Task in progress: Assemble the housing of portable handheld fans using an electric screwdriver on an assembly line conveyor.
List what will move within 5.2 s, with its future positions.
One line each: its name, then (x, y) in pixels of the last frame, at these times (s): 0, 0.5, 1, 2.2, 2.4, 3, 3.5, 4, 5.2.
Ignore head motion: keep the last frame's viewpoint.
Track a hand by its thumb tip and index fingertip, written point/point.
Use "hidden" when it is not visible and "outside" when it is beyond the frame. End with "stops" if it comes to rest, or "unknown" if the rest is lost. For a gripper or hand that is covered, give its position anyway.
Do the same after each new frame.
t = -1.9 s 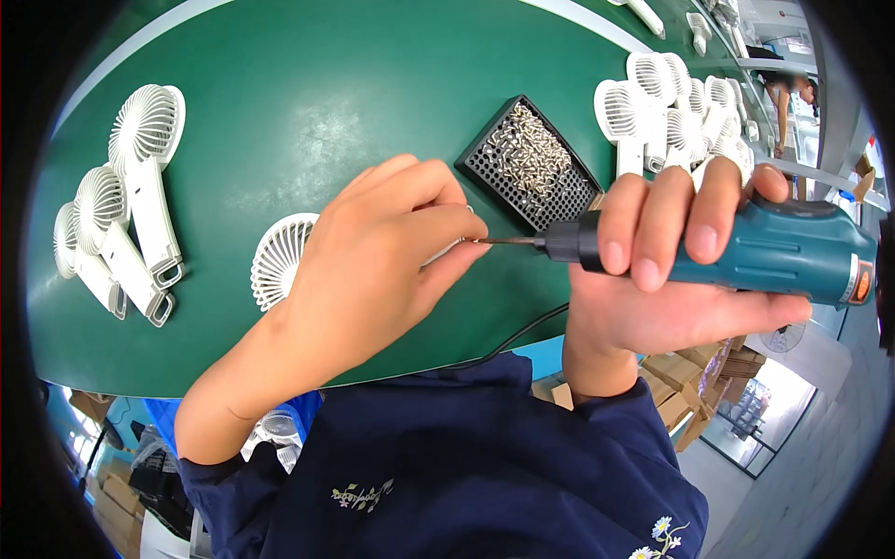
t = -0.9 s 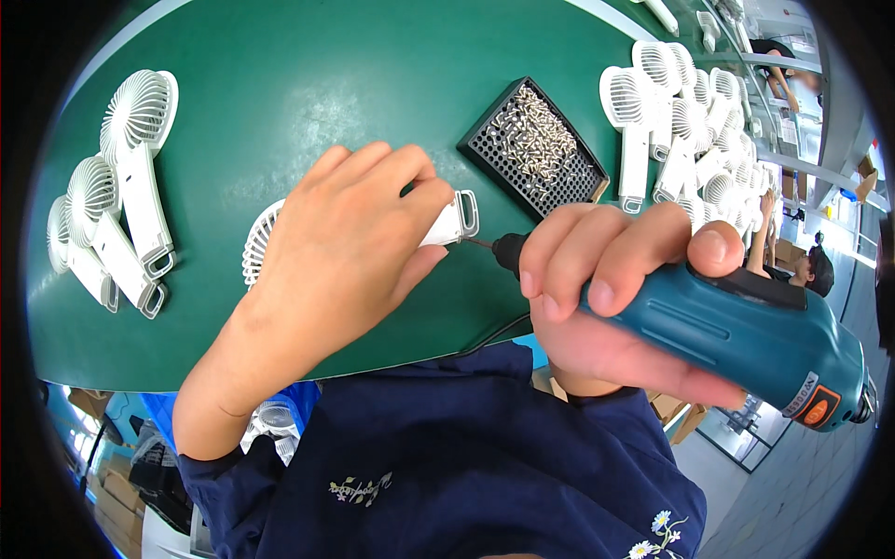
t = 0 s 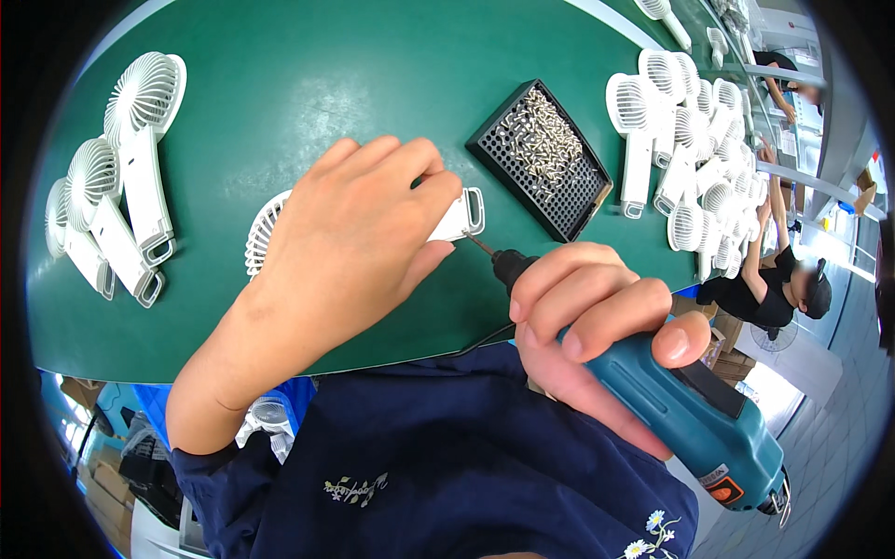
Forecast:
teal electric screwdriver: (654, 387) (697, 326) (697, 329) (722, 158) (717, 173) (728, 228) (713, 213) (716, 221) (702, 182)
white handheld fan: (361, 229) (359, 226) outside hidden hidden hidden hidden hidden hidden
white handheld fan: (143, 148) (143, 148) (143, 148) (370, 235) (375, 235) (376, 232) (376, 232) (382, 231) (375, 249)
left hand: (425, 243)/(439, 199) (424, 243)/(441, 197) outside (439, 255)/(444, 192) (456, 244)/(472, 176) (459, 236)/(468, 222) (460, 239)/(470, 221) (464, 237)/(473, 218) (431, 240)/(424, 195)
right hand: (657, 472)/(690, 341) (702, 435)/(680, 249) (728, 373)/(718, 280) (754, 267)/(717, 81) (764, 262)/(725, 91) (806, 291)/(781, 146) (790, 275)/(762, 143) (787, 272)/(761, 154) (741, 333)/(646, 52)

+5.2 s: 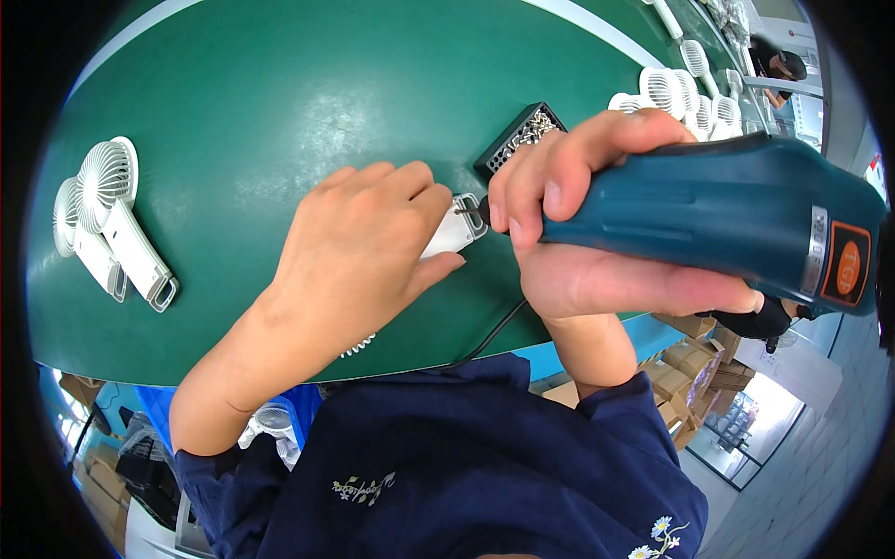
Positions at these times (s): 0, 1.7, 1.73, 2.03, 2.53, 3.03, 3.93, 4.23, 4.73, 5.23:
teal electric screwdriver: (692, 212) (709, 248) (709, 248) (695, 227) (701, 313) (697, 298) (691, 300) (688, 295) (686, 291) (665, 298)
white handheld fan: (385, 266) (391, 257) (392, 256) (396, 254) (397, 263) (393, 262) (394, 261) (395, 261) (394, 260) (401, 51)
left hand: (438, 257)/(432, 215) (461, 250)/(453, 234) (460, 250)/(454, 233) (465, 257)/(458, 241) (439, 263)/(470, 192) (439, 260)/(467, 193) (438, 259)/(467, 192) (439, 258)/(467, 191) (439, 251)/(457, 203) (442, 73)/(482, 32)
right hand: (729, 350)/(645, 93) (794, 324)/(775, 170) (795, 322)/(776, 170) (785, 282)/(755, 154) (740, 408)/(753, 232) (742, 402)/(748, 211) (727, 404)/(728, 228) (729, 394)/(725, 218) (710, 388)/(674, 203) (688, 335)/(643, 260)

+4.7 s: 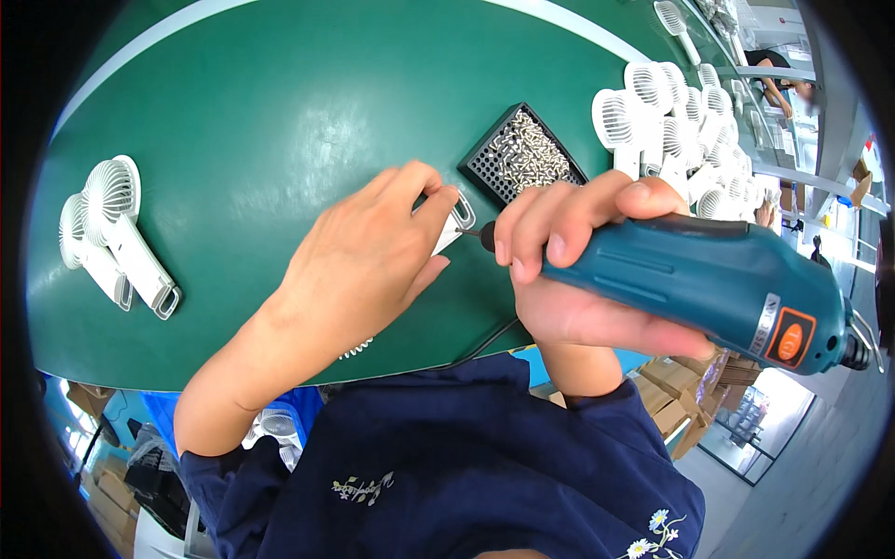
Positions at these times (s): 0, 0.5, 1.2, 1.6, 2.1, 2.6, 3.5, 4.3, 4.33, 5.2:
teal electric screwdriver: (671, 279) (660, 292) (584, 300) (457, 333) (405, 315) (461, 305) (718, 152) (697, 201) (694, 201) (692, 223)
white handheld fan: (383, 263) (384, 60) outside outside outside outside hidden hidden hidden hidden
white handheld fan: (123, 233) (123, 233) (123, 233) (123, 233) (123, 233) (123, 233) (367, 176) (371, 179) (371, 181) (364, 186)
white handheld fan: (87, 252) (87, 252) (87, 252) (87, 252) (87, 252) (87, 252) (285, 260) (309, 268) stops
left hand: (430, 253)/(444, 205) (426, 79)/(464, 36) outside unknown
right hand: (705, 380)/(649, 189) (686, 329)/(635, 254) (644, 317)/(560, 260) (547, 371)/(375, 296) (473, 348)/(343, 302) (522, 321)/(393, 285) (751, 230)/(650, 63) (791, 247)/(760, 135) (789, 245)/(756, 133) (778, 301)/(757, 147)

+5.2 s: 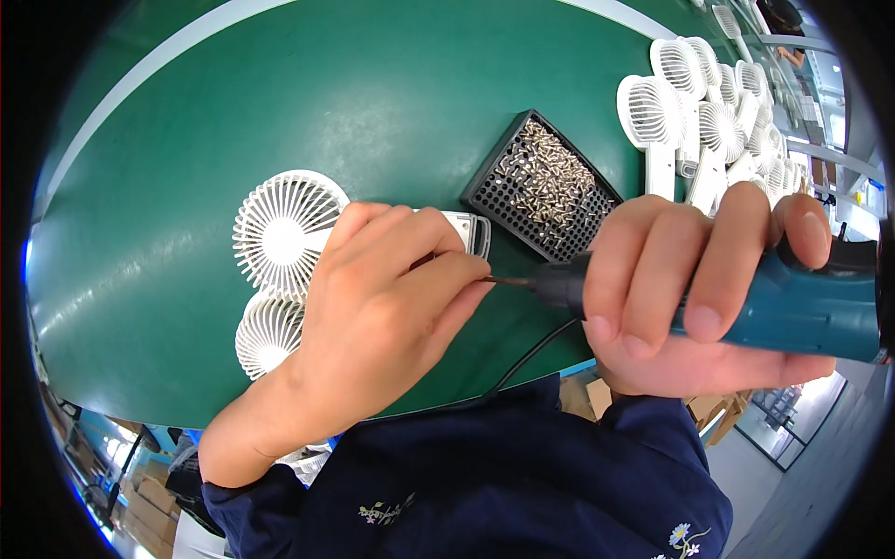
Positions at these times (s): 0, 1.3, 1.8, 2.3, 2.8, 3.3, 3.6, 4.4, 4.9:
teal electric screwdriver: (734, 296) (713, 283) (742, 283) (715, 320) (732, 326) (730, 315) (718, 378) (699, 379) (750, 190)
white handheld fan: (357, 235) (347, 240) (360, 240) (359, 235) (360, 229) (360, 229) (360, 232) (331, 197) (313, 174)
left hand: (466, 288)/(474, 271) (438, 272)/(449, 225) (456, 276)/(473, 228) (458, 281)/(489, 239) (489, 347)/(489, 330) (490, 349)/(491, 320) (460, 301)/(494, 230) unknown
right hand: (814, 391)/(835, 222) (787, 404)/(751, 107) (830, 382)/(829, 163) (756, 378)/(715, 270) (810, 366)/(791, 257) (804, 350)/(792, 261) (754, 476)/(805, 310) (710, 480)/(715, 306) (799, 306)/(747, 88)

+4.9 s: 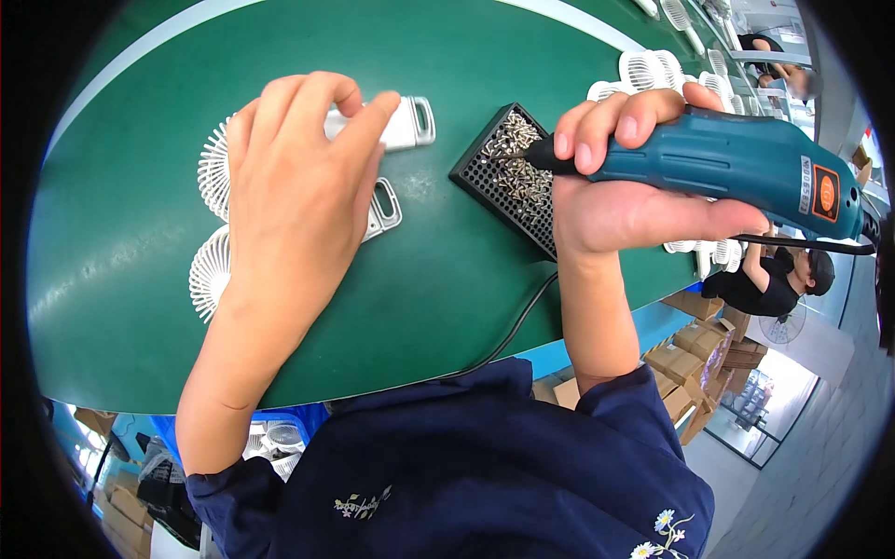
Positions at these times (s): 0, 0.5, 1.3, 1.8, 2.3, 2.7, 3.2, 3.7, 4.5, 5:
teal electric screwdriver: (699, 161) (686, 155) (701, 187) (678, 209) (677, 218) (675, 229) (676, 212) (696, 240) (695, 222) (691, 216)
white handheld fan: (294, 245) (302, 248) (359, 253) (363, 251) (361, 251) (361, 251) (362, 250) (366, 249) (364, 262) (364, 262)
left hand: (364, 147)/(387, 96) (363, 254)/(370, 200) (427, 254)/(428, 211) (436, 257)/(441, 208) (433, 253)/(433, 212) (435, 252)/(441, 207) (433, 237)/(436, 213) (441, 246)/(444, 210) (440, 237)/(448, 217) (452, 244)/(456, 226)
right hand: (757, 261)/(693, 77) (743, 245)/(670, 77) (777, 309)/(738, 96) (757, 317)/(704, 95) (743, 344)/(693, 99) (756, 352)/(716, 107) (740, 356)/(667, 100) (772, 356)/(724, 122) (795, 276)/(770, 172) (790, 269)/(761, 163)

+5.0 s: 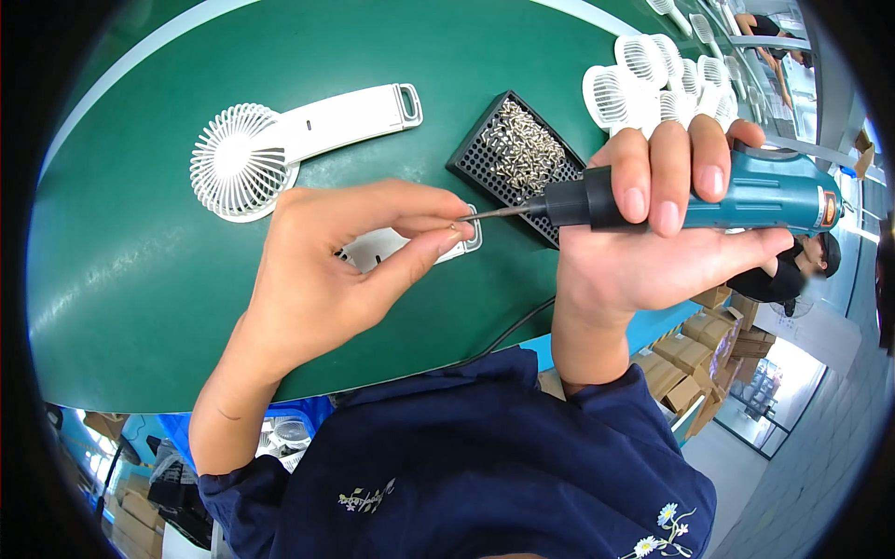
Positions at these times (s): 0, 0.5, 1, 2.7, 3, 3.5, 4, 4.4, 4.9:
teal electric screwdriver: (692, 196) (694, 192) (683, 184) (692, 285) (629, 282) (580, 267) (516, 255) (530, 243) (521, 252)
white handheld fan: (298, 136) (298, 136) (298, 136) (299, 130) (323, 39) outside stops
white handheld fan: (368, 252) (368, 252) (368, 252) (317, 233) (282, 100) outside stops
bunch of white handheld fans: hidden hidden hidden hidden hidden hidden (231, 429) (211, 415) (295, 401)
left hand: (449, 229)/(453, 211) (433, 240)/(447, 222) (442, 262)/(455, 242) (370, 233)/(363, 190) (314, 123)/(328, 72) (399, 94)/(411, 23) (239, 428)/(229, 441) (226, 417)/(229, 421) (313, 403)/(274, 401)
right hand: (796, 250)/(761, 138) (790, 233)/(743, 127) (784, 220)/(730, 113) (723, 328)/(691, 235) (663, 304)/(603, 247) (619, 277)/(547, 243) (564, 236)/(481, 225) (583, 226)/(501, 203) (575, 239)/(484, 224)

